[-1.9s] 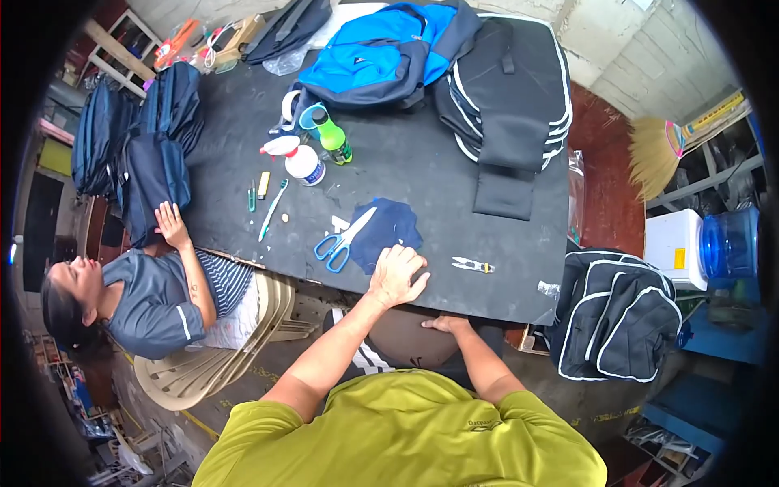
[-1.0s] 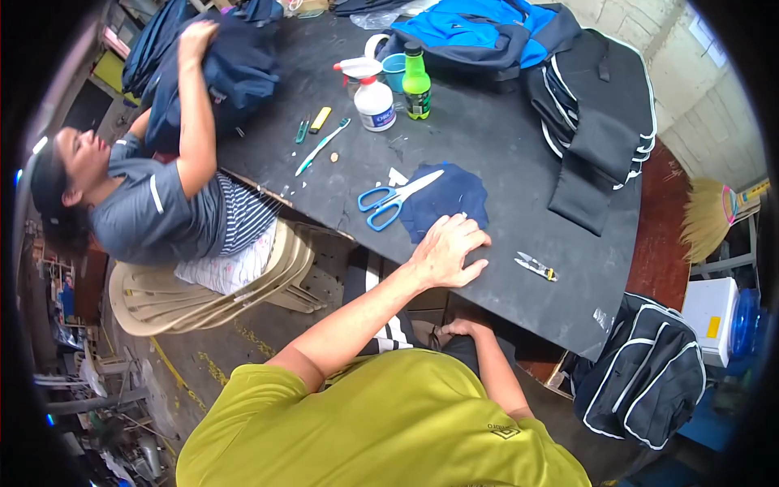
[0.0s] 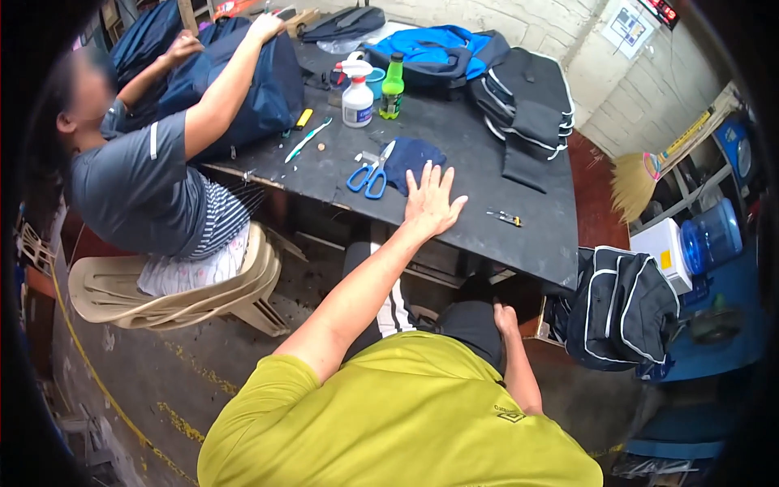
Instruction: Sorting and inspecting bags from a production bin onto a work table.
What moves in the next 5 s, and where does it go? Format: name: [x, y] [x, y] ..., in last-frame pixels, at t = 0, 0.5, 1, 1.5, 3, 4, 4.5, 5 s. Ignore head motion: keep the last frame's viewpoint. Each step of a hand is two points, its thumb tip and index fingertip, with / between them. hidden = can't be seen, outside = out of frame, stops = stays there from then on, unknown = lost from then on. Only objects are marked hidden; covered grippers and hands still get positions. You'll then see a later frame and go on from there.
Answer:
black bag with white piping and chevron stitching: [532, 95] [532, 95] [532, 95] [527, 88] [497, 144] [515, 152] [564, 105] [523, 143]
small metal thread snips: [505, 218] [505, 218] [505, 218] [505, 218] hidden hidden hidden [544, 219]
left hand: [464, 197]/[448, 166] [452, 177]/[440, 152] [384, 280]/[368, 285] [374, 314]/[359, 324] [449, 195]/[433, 165] [460, 202]/[445, 163] [481, 82]/[476, 53] [472, 161]/[466, 151]
right hand: [494, 297]/[499, 308] [510, 297]/[509, 319] [500, 274]/[506, 289] [552, 119]/[553, 138] [574, 196]/[565, 198] [549, 76]/[558, 79] [625, 161]/[622, 172] [533, 204]/[528, 212]

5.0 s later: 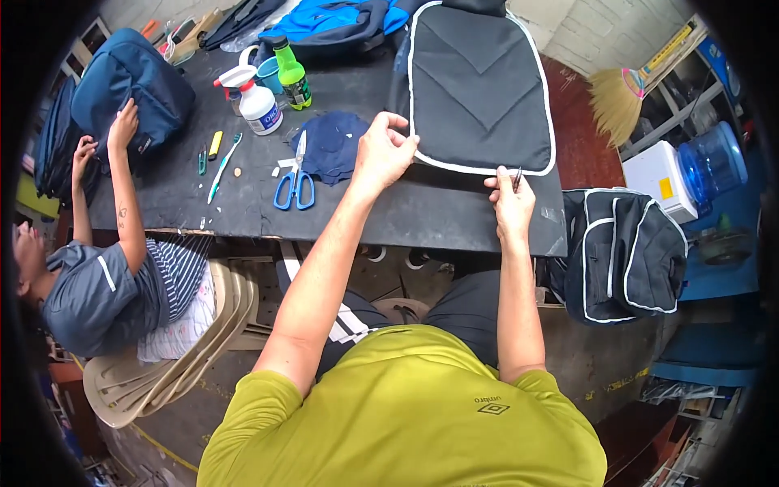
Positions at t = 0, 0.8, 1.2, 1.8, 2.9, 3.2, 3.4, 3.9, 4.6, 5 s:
black bag with white piping and chevron stitching: [475, 91] [455, 99] stops
small metal thread snips: [517, 181] [449, 193] [445, 193] [448, 209] [435, 204] [434, 205] [432, 207] [433, 207] [437, 205] [453, 207]
left hand: [409, 135]/[399, 123] [392, 179]/[394, 171] [405, 188]/[401, 186] [407, 195]/[407, 189] [412, 198]/[409, 192] [412, 196]/[408, 190] [411, 195]/[407, 190] [412, 195]/[409, 190] [410, 197]/[406, 196] [401, 183]/[396, 190]
right hand: [501, 167]/[496, 176] [427, 183]/[421, 197] [425, 186]/[420, 200] [439, 214]/[440, 203] [430, 205]/[439, 194] [428, 204]/[438, 195] [427, 206]/[437, 198] [428, 205]/[437, 199] [429, 201]/[439, 194] [442, 203]/[455, 192]

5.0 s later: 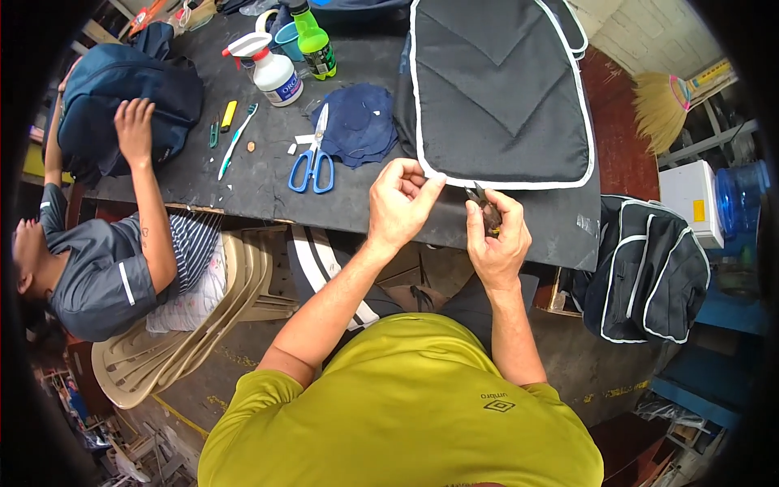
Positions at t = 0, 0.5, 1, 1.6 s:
small metal thread snips: [486, 208] [484, 214] [494, 204] [502, 217]
left hand: [430, 174]/[424, 180] [417, 144]/[418, 153] [424, 163]/[429, 172] [429, 177]/[427, 186]

